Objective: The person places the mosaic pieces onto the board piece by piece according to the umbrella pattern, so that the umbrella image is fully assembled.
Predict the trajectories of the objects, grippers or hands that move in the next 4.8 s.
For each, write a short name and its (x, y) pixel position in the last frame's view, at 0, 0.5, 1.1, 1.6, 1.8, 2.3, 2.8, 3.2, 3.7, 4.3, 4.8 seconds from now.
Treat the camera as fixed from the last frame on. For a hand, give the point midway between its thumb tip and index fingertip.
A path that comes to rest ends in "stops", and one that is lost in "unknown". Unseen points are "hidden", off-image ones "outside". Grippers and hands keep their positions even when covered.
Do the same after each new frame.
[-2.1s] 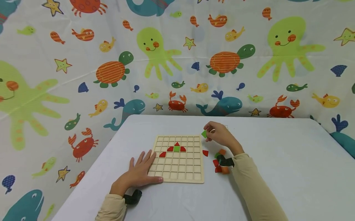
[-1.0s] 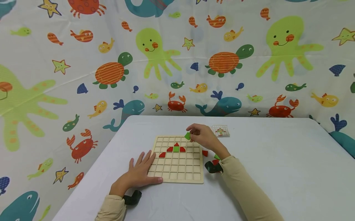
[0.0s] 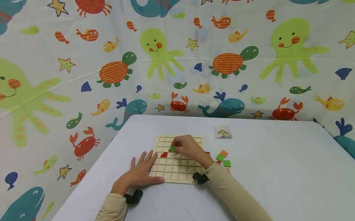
green square tile: (172, 149) (170, 155) stops
right hand: (170, 148) (167, 154) (167, 155) (167, 157) (166, 157) (173, 150) (185, 145) (195, 146) (213, 152) (222, 156) (222, 151)

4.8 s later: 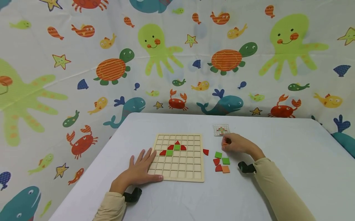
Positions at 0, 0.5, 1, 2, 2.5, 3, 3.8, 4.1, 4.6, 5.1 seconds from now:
orange square tile: (225, 145) (224, 139) (210, 134) (177, 144) (176, 150) stops
right hand: (220, 148) (219, 140) (206, 136) (172, 144) (172, 149) (172, 149) (172, 152) (172, 153) (172, 154) (172, 147)

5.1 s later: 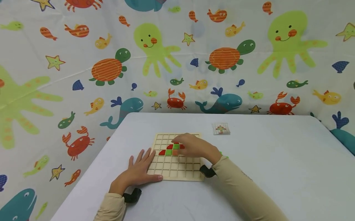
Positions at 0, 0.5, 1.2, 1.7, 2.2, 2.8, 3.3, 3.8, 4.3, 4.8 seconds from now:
green square tile: (218, 154) (218, 154) (218, 154) (217, 153) (216, 149) (216, 145) (212, 142) (205, 142) (196, 146) (185, 151)
right hand: (171, 149) (187, 144) (213, 151) (215, 154) (215, 151) (214, 148) (211, 145) (203, 145) (193, 149) (184, 154)

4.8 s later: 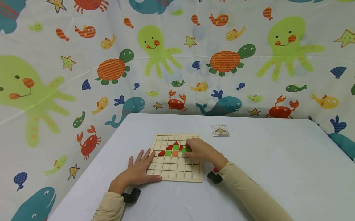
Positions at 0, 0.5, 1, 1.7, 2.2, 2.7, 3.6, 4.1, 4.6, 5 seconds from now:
right hand: (183, 153) (181, 156) (180, 157) (181, 159) (180, 157) (181, 156) (193, 148) (201, 153) stops

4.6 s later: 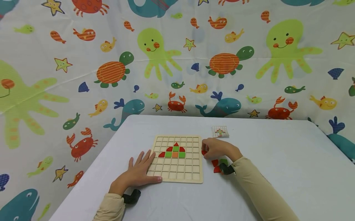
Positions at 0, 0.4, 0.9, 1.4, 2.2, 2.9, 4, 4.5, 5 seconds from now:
red quarter-circle tile: (204, 152) (205, 150) (205, 146) (200, 145) (193, 147) (190, 151) (188, 155) stops
right hand: (201, 155) (201, 155) (200, 151) (195, 145) (190, 148) (187, 152) (186, 155) stops

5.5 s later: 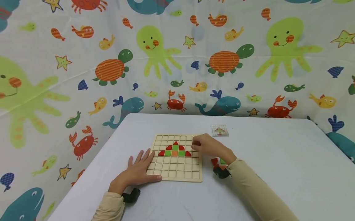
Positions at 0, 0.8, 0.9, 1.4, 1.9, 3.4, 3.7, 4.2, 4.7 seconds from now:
green square tile: (223, 161) (223, 161) (223, 161) (223, 160) (220, 156) (210, 146) (205, 147) (199, 150) (186, 149)
right hand: (190, 149) (205, 149) (208, 151) (219, 164) (217, 159) (206, 148) (202, 148) (195, 150) (183, 149)

